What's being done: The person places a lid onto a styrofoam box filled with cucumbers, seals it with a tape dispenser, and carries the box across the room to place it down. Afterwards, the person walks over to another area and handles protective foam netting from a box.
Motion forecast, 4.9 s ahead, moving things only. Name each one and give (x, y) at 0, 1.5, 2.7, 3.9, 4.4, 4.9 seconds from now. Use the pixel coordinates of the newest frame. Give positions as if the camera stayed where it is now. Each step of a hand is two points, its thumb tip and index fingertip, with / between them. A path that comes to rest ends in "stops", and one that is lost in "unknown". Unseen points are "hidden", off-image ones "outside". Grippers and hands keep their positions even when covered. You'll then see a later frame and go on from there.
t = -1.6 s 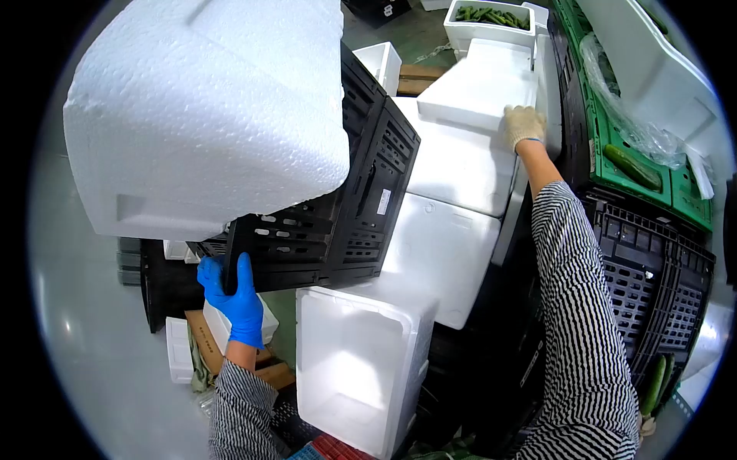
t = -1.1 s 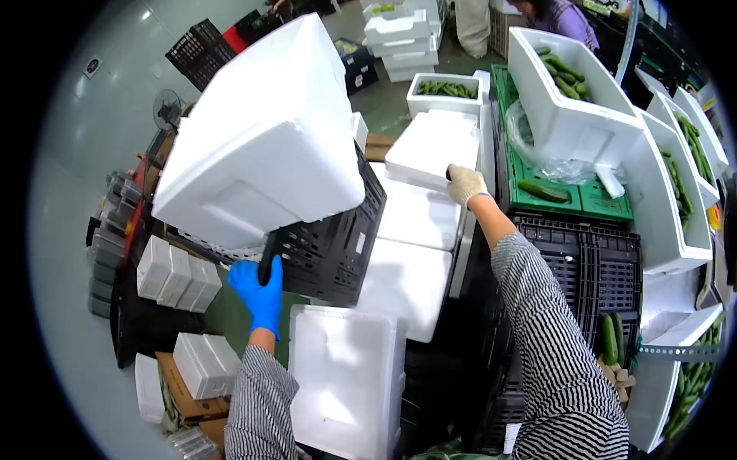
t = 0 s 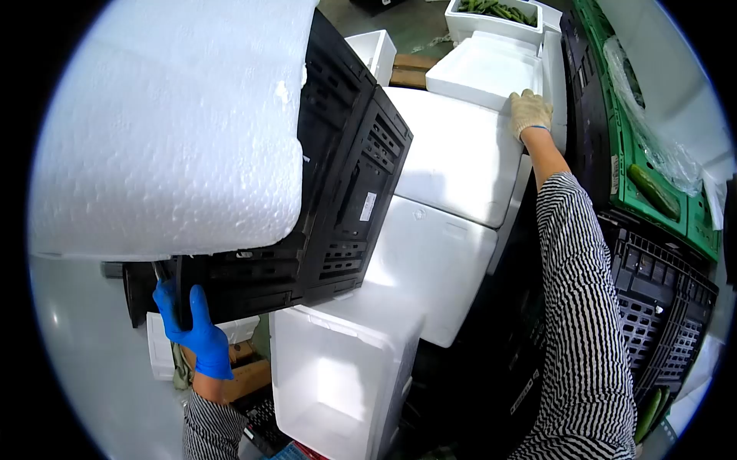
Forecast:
left hand: (191, 288)/(176, 273) (196, 330)/(170, 307) unknown

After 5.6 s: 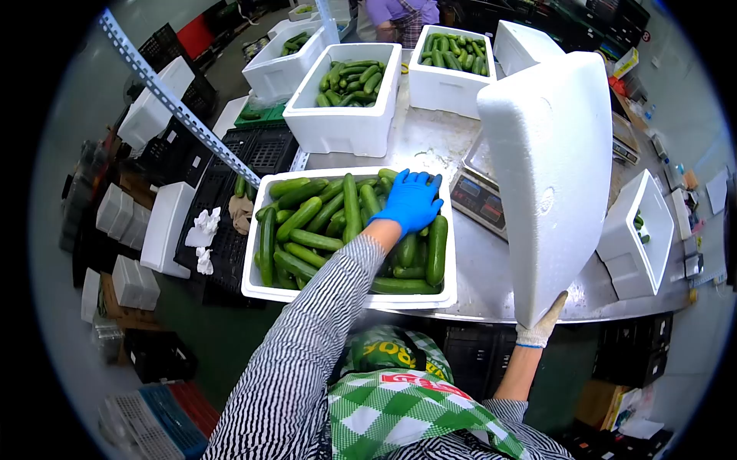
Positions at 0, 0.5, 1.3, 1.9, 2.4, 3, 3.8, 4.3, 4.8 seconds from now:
large white styrofoam lid: (550, 184) (397, 174) (346, 222) (350, 224) (352, 232) (350, 232) (349, 233) (362, 254) (363, 267)
styrofoam box filled with cucumbers: (351, 236) (351, 236) (351, 236) (351, 236) (351, 236) (351, 236) hidden hidden (384, 339)
left hand: (440, 202)/(440, 179) (227, 184)/(271, 166) (240, 253)/(248, 244) (247, 221)/(259, 233) (248, 225)/(261, 233) (253, 224)/(266, 224) (248, 212)/(266, 213) (252, 204)/(269, 207) (266, 225)/(287, 216)
right hand: (565, 293)/(553, 275) (525, 257)/(509, 248) (439, 246)/(449, 236) (430, 212)/(448, 210) (424, 202)/(437, 218) (430, 206)/(441, 224) (458, 202)/(444, 204) (455, 248)/(450, 261) (463, 280)/(457, 282)

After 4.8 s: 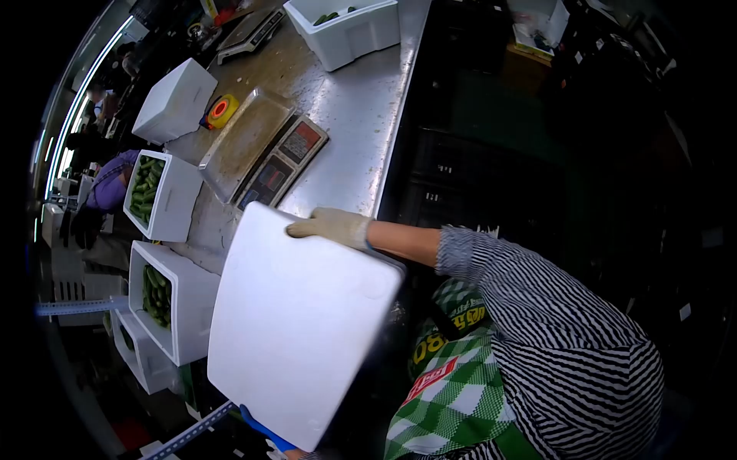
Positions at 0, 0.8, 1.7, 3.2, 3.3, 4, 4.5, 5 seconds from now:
large white styrofoam lid: (297, 322) (444, 302) (525, 209) (479, 190) stops
styrofoam box filled with cucumbers: (386, 305) hidden hidden (468, 231) stops
blue and orange tape dispenser: (220, 110) (220, 110) (220, 110) (220, 110) (220, 110) (220, 110) (218, 114) (204, 105)
left hand: (248, 405)/(249, 383) (342, 388)/(345, 360) (479, 243)/(468, 243) unknown
right hand: (291, 232)/(310, 232) (528, 222)/(514, 216) (571, 151)/(561, 152) unknown

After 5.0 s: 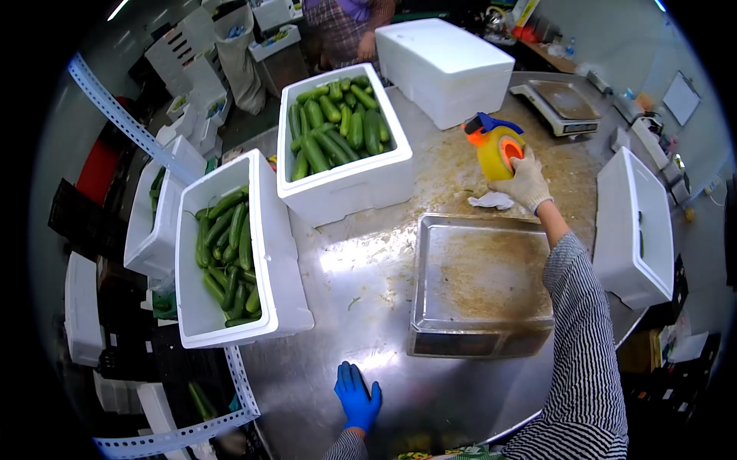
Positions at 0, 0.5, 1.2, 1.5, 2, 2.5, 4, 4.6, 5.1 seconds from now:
blue and orange tape dispenser: (496, 147) (466, 389) outside outside outside outside outside outside outside
left hand: (377, 387)/(354, 368) (411, 452)/(408, 417) outside outside unknown
right hand: (495, 188)/(509, 165) outside/(470, 446) outside outside unknown

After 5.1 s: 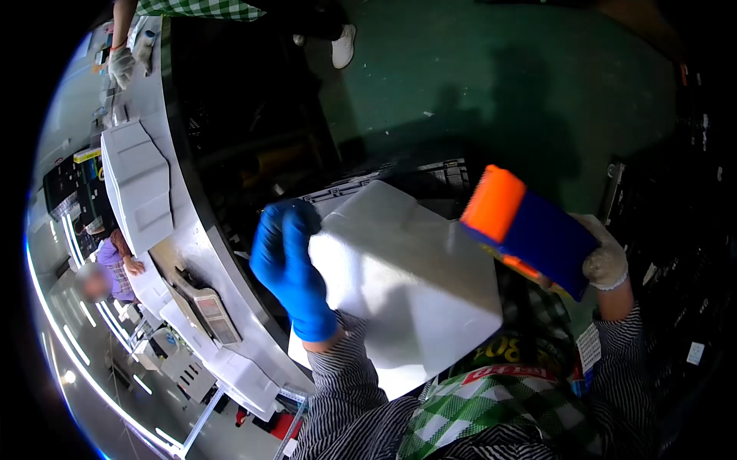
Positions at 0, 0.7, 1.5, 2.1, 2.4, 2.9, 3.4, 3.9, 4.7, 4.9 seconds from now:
large white styrofoam lid: (380, 328) (380, 328) (383, 331) (373, 328) (383, 322) (387, 316) (380, 320) (396, 348) (423, 395) (388, 342)
styrofoam box filled with cucumbers: (409, 236) (409, 236) (398, 231) (382, 224) (379, 235) (385, 216) (386, 223) (409, 279) (438, 353) (421, 331)
blue and orange tape dispenser: (530, 233) (473, 235) (470, 237) (471, 228) (484, 229) (498, 243) (545, 247) (562, 315) (483, 351) (487, 350)
left hand: (300, 217)/(311, 213) (305, 201)/(302, 203) (312, 227)/(305, 230) (331, 224)/(321, 224) (336, 241)/(305, 234) (495, 321)/(458, 285) (486, 318)/(449, 295) unknown
right hand: (581, 268)/(545, 223) (510, 212)/(494, 223) (510, 234)/(490, 229) (503, 208)/(486, 214) (497, 187)/(478, 196) (515, 203)/(491, 201) (560, 207)/(537, 214) (587, 291)/(572, 292) (523, 336)/(505, 328) (524, 336)/(507, 331)

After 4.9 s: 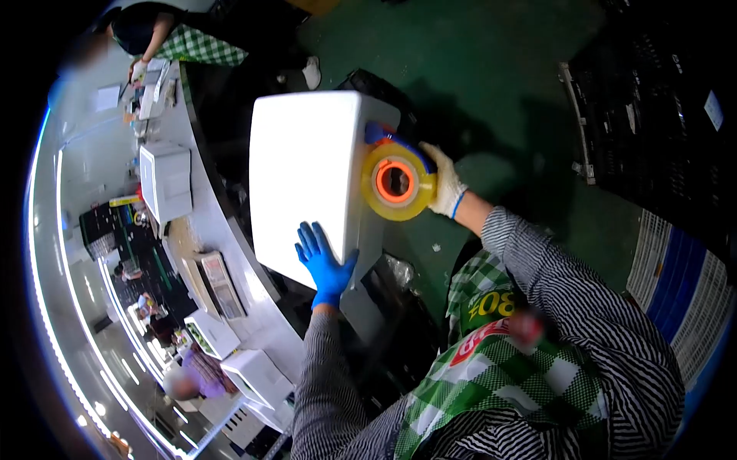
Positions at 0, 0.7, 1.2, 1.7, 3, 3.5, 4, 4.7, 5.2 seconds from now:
large white styrofoam lid: (303, 184) (304, 190) hidden hidden (310, 171) (312, 173) (318, 172) (340, 166) (325, 196)
styrofoam box filled with cucumbers: (371, 224) (368, 224) hidden hidden (379, 179) (384, 173) (388, 156) hidden hidden
blue and orange tape dispenser: (397, 175) (399, 175) (394, 317) (371, 329) (335, 298) (335, 292) (360, 294) (410, 277) (408, 284)
right hand: (426, 144)/(409, 149) (432, 149)/(413, 150) (420, 305)/(408, 303) (392, 321)/(384, 318) (352, 283)/(343, 279) (361, 277)/(351, 270) (389, 273)/(376, 268) (441, 246)/(424, 244) (441, 259)/(428, 246)

